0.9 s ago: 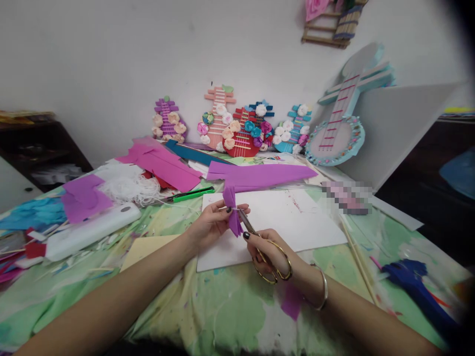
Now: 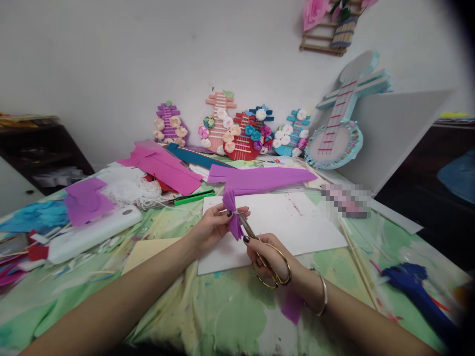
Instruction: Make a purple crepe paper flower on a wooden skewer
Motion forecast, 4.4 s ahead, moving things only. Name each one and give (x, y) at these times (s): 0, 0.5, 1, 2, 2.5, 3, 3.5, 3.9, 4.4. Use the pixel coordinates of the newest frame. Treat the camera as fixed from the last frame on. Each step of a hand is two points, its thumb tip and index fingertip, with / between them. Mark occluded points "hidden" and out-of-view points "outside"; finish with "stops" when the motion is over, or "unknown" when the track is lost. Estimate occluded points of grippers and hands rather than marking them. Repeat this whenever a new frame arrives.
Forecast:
gold-handled scissors: (260, 253) (263, 256) (263, 255) (264, 240) (264, 240) (264, 240) (264, 241) (266, 238) (300, 213)
left hand: (235, 216)/(239, 205) (236, 217)/(240, 205) (237, 218)/(241, 207) (239, 217)/(240, 209) (238, 217)/(240, 209) (240, 219)/(241, 208) (239, 219)/(240, 209) (240, 219)/(240, 210) (242, 222)/(239, 219)
right hand: (244, 240)/(256, 260) (243, 239)/(255, 262) (244, 240)/(256, 262) (250, 242)/(267, 245) (250, 242)/(268, 245) (248, 244)/(267, 246) (247, 246)/(268, 247) (248, 243)/(269, 246) (295, 219)/(306, 223)

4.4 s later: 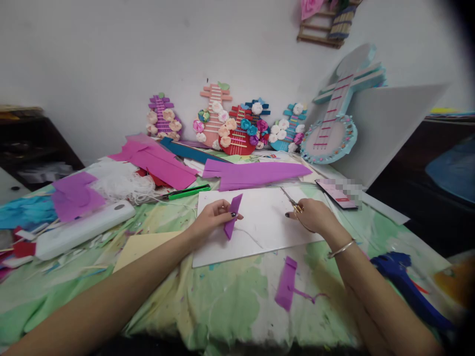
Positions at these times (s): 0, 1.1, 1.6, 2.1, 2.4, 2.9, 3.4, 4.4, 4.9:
purple crepe paper flower: (233, 216) (185, 181) (241, 223) (245, 225) (244, 225) (245, 228) (244, 234) stops
gold-handled scissors: (295, 206) (309, 218) stops
left hand: (237, 215)/(234, 213) (186, 190)/(183, 186) (246, 223)/(238, 220) (247, 235)/(242, 223) (243, 236)/(243, 223) (242, 231)/(243, 224) (240, 236)/(249, 222) (239, 235)/(240, 230) (240, 234)/(240, 235)
right hand: (289, 212)/(300, 217) (244, 259)/(230, 250) (246, 227)/(244, 221) (247, 231)/(248, 223) (249, 233)/(245, 226) (252, 230)/(247, 231) (251, 236)/(247, 239) (248, 239)/(245, 240) (251, 234)/(244, 227)

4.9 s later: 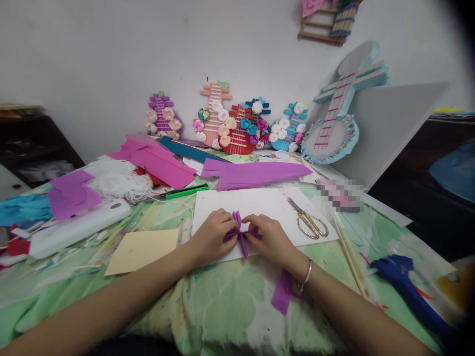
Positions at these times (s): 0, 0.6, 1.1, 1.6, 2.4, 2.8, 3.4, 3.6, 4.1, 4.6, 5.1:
left hand: (236, 235)/(237, 235) (237, 231)/(239, 232) (240, 233)/(245, 234) (241, 234)/(247, 234) (244, 235)/(248, 233) (244, 233)/(247, 232) (243, 233)/(242, 232) (239, 229)/(241, 230) (239, 232)/(242, 234) stops
right hand: (248, 235)/(240, 227) (249, 231)/(241, 226) (248, 225)/(248, 216) (251, 230)/(252, 214) (252, 224)/(256, 220) (249, 224)/(254, 234) (248, 230)/(248, 227) (249, 231)/(249, 226) (245, 237)/(246, 235) (249, 236)/(245, 236) (247, 236)/(243, 239)

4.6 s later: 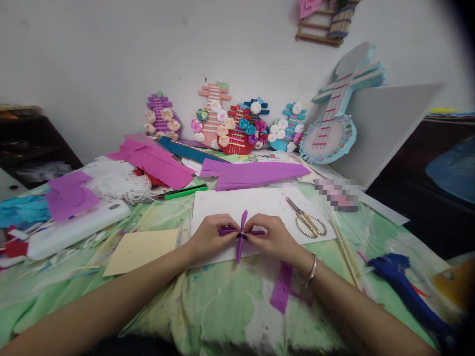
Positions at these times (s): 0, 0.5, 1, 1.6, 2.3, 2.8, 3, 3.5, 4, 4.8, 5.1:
purple crepe paper flower: (241, 234) (241, 235) (242, 233) (241, 233) (241, 229) (243, 226) (242, 222) (239, 218) (239, 222) (236, 221) (232, 224)
left hand: (240, 233)/(244, 234) (237, 233)/(241, 234) (236, 233)/(239, 235) (237, 231)/(241, 236) (231, 229)/(235, 231) (228, 224)/(231, 233) (232, 223)/(235, 225) (229, 220)/(231, 213) (228, 223)/(229, 222) (227, 223)/(227, 219) (226, 226)/(227, 222)
right hand: (248, 235)/(244, 235) (246, 236)/(242, 239) (251, 231)/(244, 232) (245, 232)/(241, 234) (254, 227)/(242, 230) (261, 223)/(247, 226) (260, 222)/(247, 223) (260, 222)/(251, 226) (256, 222)/(248, 225) (244, 219)/(237, 217) (232, 219)/(227, 217)

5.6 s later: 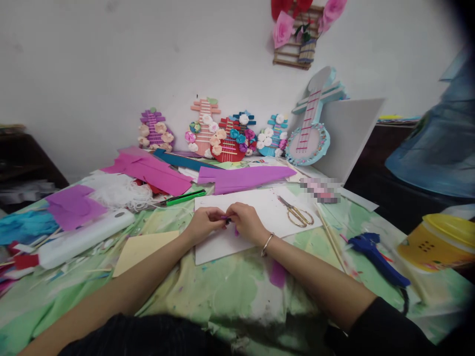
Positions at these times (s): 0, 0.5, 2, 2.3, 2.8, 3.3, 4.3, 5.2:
purple crepe paper flower: (232, 223) (234, 223) (235, 226) (235, 230) (232, 233) (228, 237) (229, 236) (229, 223)
wooden skewer: (330, 234) (330, 234) hidden (273, 204) (239, 218) (237, 215) (240, 205) (242, 206)
left hand: (226, 223)/(228, 219) (228, 223)/(229, 221) (228, 227)/(231, 226) (227, 232)/(229, 232) (226, 229)/(230, 228) (231, 227)/(232, 220) (235, 227)/(231, 219) (230, 217)/(228, 212)
right hand: (233, 217)/(227, 219) (235, 220)/(228, 220) (321, 217)/(317, 215) (271, 201)/(264, 203) (238, 225)/(241, 230) (235, 230)/(235, 226) (233, 215)/(235, 217) (233, 216)/(234, 213)

